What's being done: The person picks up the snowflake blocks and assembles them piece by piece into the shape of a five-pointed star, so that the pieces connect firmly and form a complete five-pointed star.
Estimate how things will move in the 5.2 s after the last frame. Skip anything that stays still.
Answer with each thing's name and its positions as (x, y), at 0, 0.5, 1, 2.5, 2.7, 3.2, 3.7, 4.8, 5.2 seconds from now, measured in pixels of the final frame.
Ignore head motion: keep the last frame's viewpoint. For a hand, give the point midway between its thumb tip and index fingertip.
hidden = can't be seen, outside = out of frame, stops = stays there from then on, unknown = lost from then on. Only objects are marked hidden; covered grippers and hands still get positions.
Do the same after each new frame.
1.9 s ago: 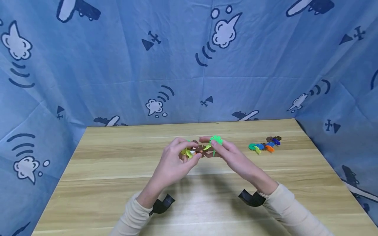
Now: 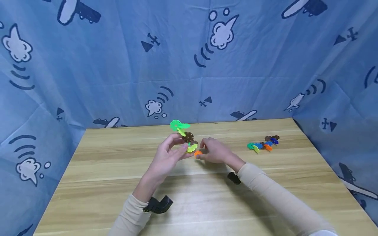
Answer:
orange snowflake block: (198, 154) (199, 156) (200, 157) (204, 144) (203, 144) stops
right hand: (205, 153) (208, 156) (205, 159) (214, 143) (214, 143) (213, 145) stops

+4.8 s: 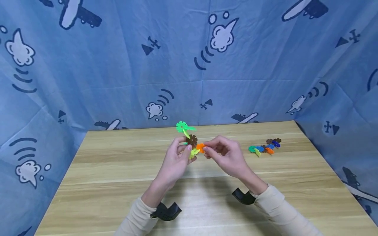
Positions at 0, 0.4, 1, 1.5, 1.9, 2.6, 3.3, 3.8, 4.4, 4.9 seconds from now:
multicolored snowflake block assembly: (191, 140) (190, 140) (189, 143) (186, 142) (179, 141) stops
orange snowflake block: (200, 148) (201, 148) (202, 145) (199, 146) (194, 145) (192, 143) (194, 143) (194, 144) (193, 143) (192, 142)
green, blue and yellow snowflake cluster: (256, 150) (256, 150) (256, 150) (256, 150) (256, 150) (247, 146) (242, 143) (214, 131) (206, 135) (205, 136)
right hand: (211, 149) (211, 148) (213, 142) (210, 144) (224, 140) (264, 153) (244, 143) (219, 130) (211, 134) (210, 135)

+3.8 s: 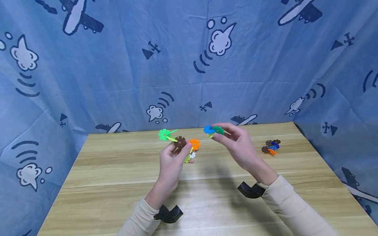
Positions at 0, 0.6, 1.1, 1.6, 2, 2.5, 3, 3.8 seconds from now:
multicolored snowflake block assembly: (180, 142) (178, 141) (178, 142) (178, 141) (178, 141) (180, 144) (185, 143) (189, 144)
green, blue and yellow snowflake cluster: (213, 131) (205, 135) (204, 136) (203, 135) (203, 136) (203, 137) (206, 135) (212, 136)
left hand: (198, 144) (196, 143) (195, 142) (195, 143) (196, 143) (198, 145) (191, 140) (189, 138)
right hand: (218, 131) (210, 135) (210, 136) (209, 137) (209, 137) (210, 139) (212, 137) (217, 137)

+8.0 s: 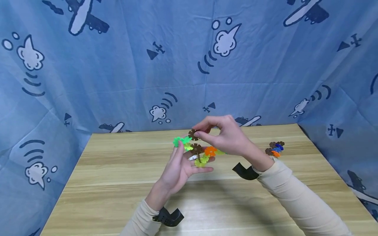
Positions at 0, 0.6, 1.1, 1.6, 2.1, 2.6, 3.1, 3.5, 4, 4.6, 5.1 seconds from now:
multicolored snowflake block assembly: (197, 149) (197, 150) (196, 149) (198, 150) (204, 151) (208, 153) (207, 154) (209, 155) (206, 155) (205, 158) (206, 159)
orange snowflake block: (211, 151) (209, 151) (208, 151) (211, 150) (217, 150) (218, 150) (218, 149) (219, 149) (216, 150) (217, 155) (218, 157)
green, blue and yellow snowflake cluster: hidden hidden hidden hidden hidden hidden hidden (229, 141) (227, 142) (229, 148) (230, 150)
brown snowflake block: (194, 134) (193, 136) (191, 136) (193, 135) (197, 137) (198, 143) (198, 144) (196, 144) (193, 144) (195, 145) (196, 146)
brown, blue and orange snowflake cluster: (273, 152) (273, 152) (273, 152) (273, 152) (273, 152) (273, 152) (273, 152) (273, 152) (273, 152) (268, 145) (265, 140)
left hand: (197, 136) (196, 138) (195, 137) (195, 138) (201, 141) (207, 146) (204, 146) (202, 146) (200, 146) (201, 146) (204, 149)
right hand: (200, 134) (200, 136) (200, 137) (201, 136) (204, 137) (204, 142) (204, 140) (231, 111) (268, 129) (275, 149) (270, 140)

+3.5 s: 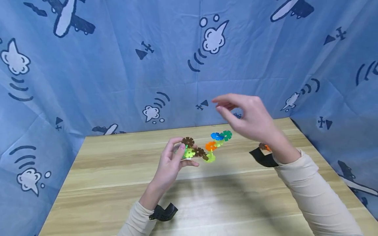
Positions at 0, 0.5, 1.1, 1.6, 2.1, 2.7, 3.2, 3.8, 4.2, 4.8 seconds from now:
multicolored snowflake block assembly: (201, 153) (198, 153) (197, 156) (198, 157) (200, 161) (199, 161) (197, 160) (196, 159) (197, 158) (196, 155)
orange snowflake block: (211, 146) (209, 148) (209, 152) (210, 154) (213, 160) (212, 161) (211, 159) (209, 155) (210, 155) (209, 152)
green, blue and yellow snowflake cluster: (221, 138) (219, 138) (220, 144) (222, 146) (226, 155) (226, 156) (224, 153) (222, 148) (223, 148) (220, 143)
brown, blue and orange snowflake cluster: (265, 147) (265, 147) (260, 140) (256, 135) (212, 117) (189, 133) (187, 133) (187, 134) (188, 134) (186, 131)
left hand: (194, 144) (192, 144) (193, 144) (196, 147) (202, 149) (203, 149) (202, 149) (200, 148) (200, 149) (195, 145)
right hand: (221, 108) (259, 125) (267, 144) (263, 135) (220, 117) (196, 131) (194, 131) (196, 134) (197, 134) (199, 120)

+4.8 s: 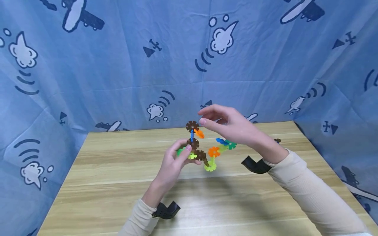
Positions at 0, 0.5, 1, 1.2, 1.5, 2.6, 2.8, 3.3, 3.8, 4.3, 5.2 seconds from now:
multicolored snowflake block assembly: (201, 155) (195, 146) (196, 144) (198, 146) (200, 150) (198, 150) (197, 150) (196, 150) (197, 150) stops
orange snowflake block: (214, 152) (206, 139) (207, 136) (207, 138) (208, 140) (207, 143) (206, 143) (206, 143) (206, 143) (210, 144) (208, 146)
green, blue and yellow snowflake cluster: (226, 144) (215, 128) (214, 125) (213, 126) (211, 127) (213, 132) (213, 133) (212, 132) (213, 133) (217, 133) (213, 133)
brown snowflake block: (193, 144) (184, 137) (185, 137) (186, 141) (188, 147) (185, 145) (183, 146) (183, 146) (184, 145) (187, 146) (188, 146)
brown, blue and orange snowflake cluster: (194, 130) (181, 124) (180, 126) (179, 130) (178, 138) (175, 137) (174, 137) (173, 137) (174, 137) (178, 137) (178, 138)
white snowflake block: hidden (192, 157) (192, 157) (192, 157) (192, 157) (192, 157) (192, 157) (199, 144) (207, 128) (218, 107) (195, 137)
left hand: (201, 145) (192, 139) (193, 140) (194, 144) (192, 142) (187, 136) (186, 135) (185, 135) (186, 136) stops
right hand: (206, 120) (220, 127) (213, 146) (215, 147) (216, 148) (217, 154) (206, 157) (199, 155) unknown

